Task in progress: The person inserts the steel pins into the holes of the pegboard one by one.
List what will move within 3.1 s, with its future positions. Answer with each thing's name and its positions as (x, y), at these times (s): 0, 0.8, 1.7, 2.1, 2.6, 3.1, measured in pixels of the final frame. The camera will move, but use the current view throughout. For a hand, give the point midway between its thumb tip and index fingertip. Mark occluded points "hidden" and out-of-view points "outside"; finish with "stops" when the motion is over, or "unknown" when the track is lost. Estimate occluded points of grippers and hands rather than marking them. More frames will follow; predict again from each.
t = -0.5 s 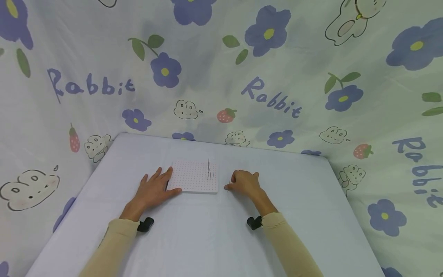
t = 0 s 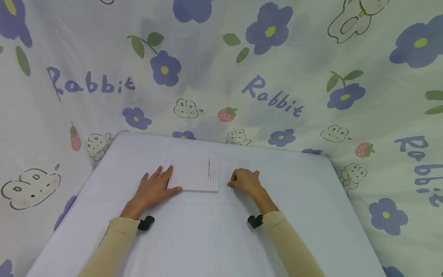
steel pin: hidden (230, 188) (223, 177) (219, 175) stops
right hand: (223, 185) (224, 186) (219, 176) (214, 174) (212, 175) (210, 176)

